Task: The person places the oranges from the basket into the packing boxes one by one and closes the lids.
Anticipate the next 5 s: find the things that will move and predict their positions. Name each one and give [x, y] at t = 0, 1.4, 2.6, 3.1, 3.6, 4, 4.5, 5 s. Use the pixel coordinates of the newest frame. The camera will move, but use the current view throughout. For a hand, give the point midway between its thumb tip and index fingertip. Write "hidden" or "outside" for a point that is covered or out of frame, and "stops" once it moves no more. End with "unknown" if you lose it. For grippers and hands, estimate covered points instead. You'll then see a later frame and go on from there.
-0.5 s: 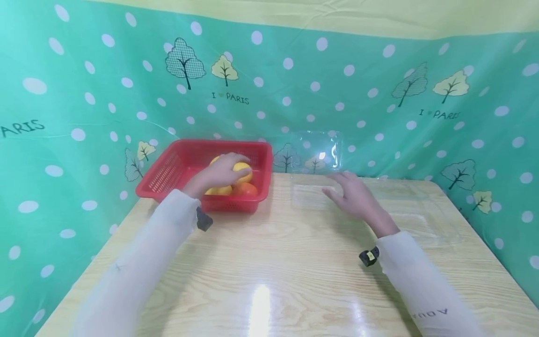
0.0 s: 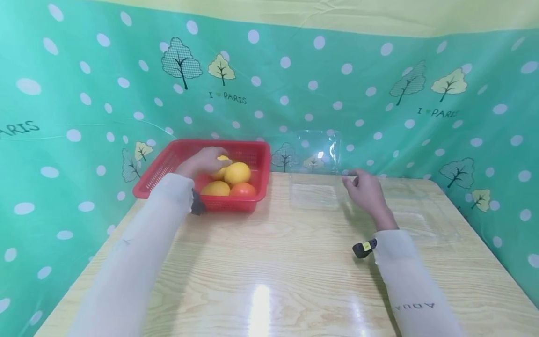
yellow orange: [220, 168] [222, 167] [218, 170] [216, 163] [227, 152] [247, 150] [282, 154] [300, 166]
left hand: [227, 160] [223, 164] [219, 172] [218, 161] [233, 151] [252, 149] [286, 154] [306, 167]
right hand: [344, 176] [346, 185] stops

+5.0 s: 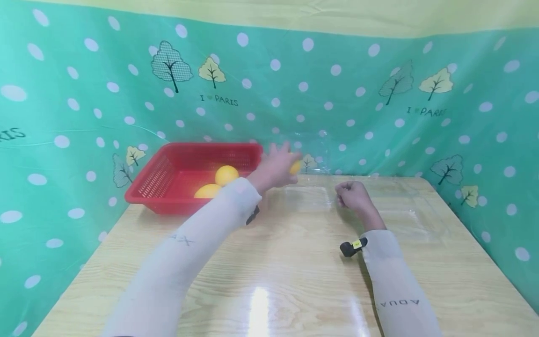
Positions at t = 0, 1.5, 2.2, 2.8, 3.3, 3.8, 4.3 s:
yellow orange: [292, 167] [302, 187] stops
left hand: [298, 167] [308, 186] [304, 182] [279, 168] [250, 164] [243, 186] [241, 195]

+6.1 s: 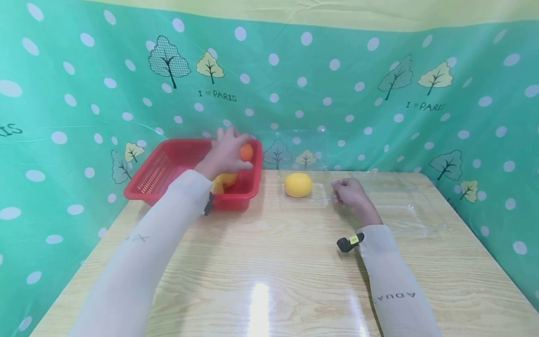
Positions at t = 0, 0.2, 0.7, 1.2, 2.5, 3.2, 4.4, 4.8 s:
reddish orange: [243, 153] [251, 150] [273, 151] [299, 165] [323, 179] [325, 187] stops
left hand: [249, 152] [256, 150] [280, 151] [308, 166] [328, 179] [328, 185] [329, 190] [327, 183]

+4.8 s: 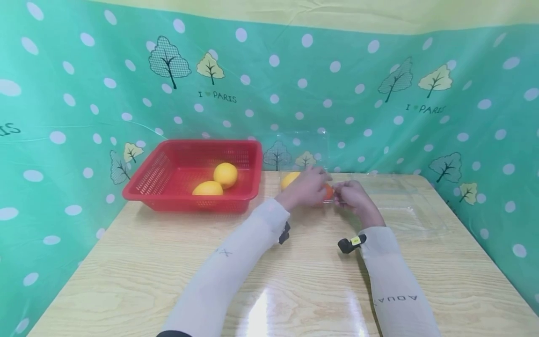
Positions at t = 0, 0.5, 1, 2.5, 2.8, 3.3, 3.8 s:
left hand: [327, 185] [307, 160] [290, 151] [280, 139] [283, 140] [284, 148] [283, 157]
right hand: [332, 188] [332, 188] [332, 188] [332, 187] [333, 187] [334, 187] [342, 170]

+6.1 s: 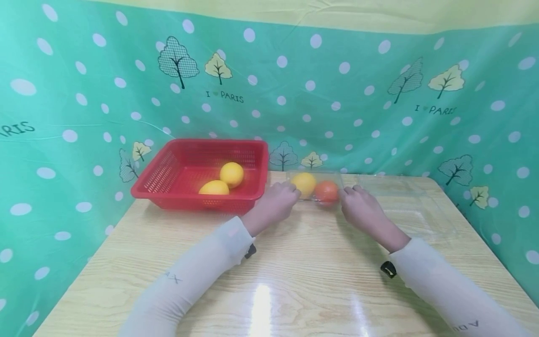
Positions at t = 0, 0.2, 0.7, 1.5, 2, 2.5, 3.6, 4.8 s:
clear plastic clamshell box: [316, 189] [316, 189] [316, 189] [315, 188] [315, 188] [316, 188] [315, 187] [314, 178]
left hand: [292, 201] [294, 200] [295, 201] [294, 200] [294, 201] [294, 201] [296, 194] [296, 183]
right hand: [343, 201] [341, 201] [342, 199] [342, 199] [343, 200] [343, 200] [331, 195] [331, 183]

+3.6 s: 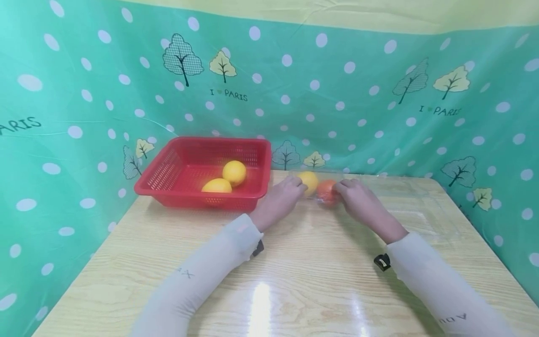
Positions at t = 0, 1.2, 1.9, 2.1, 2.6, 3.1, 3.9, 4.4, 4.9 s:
left hand: [299, 194] [299, 182] stops
right hand: [334, 194] [334, 182] [340, 181] [352, 179] [386, 180] [410, 184] unknown

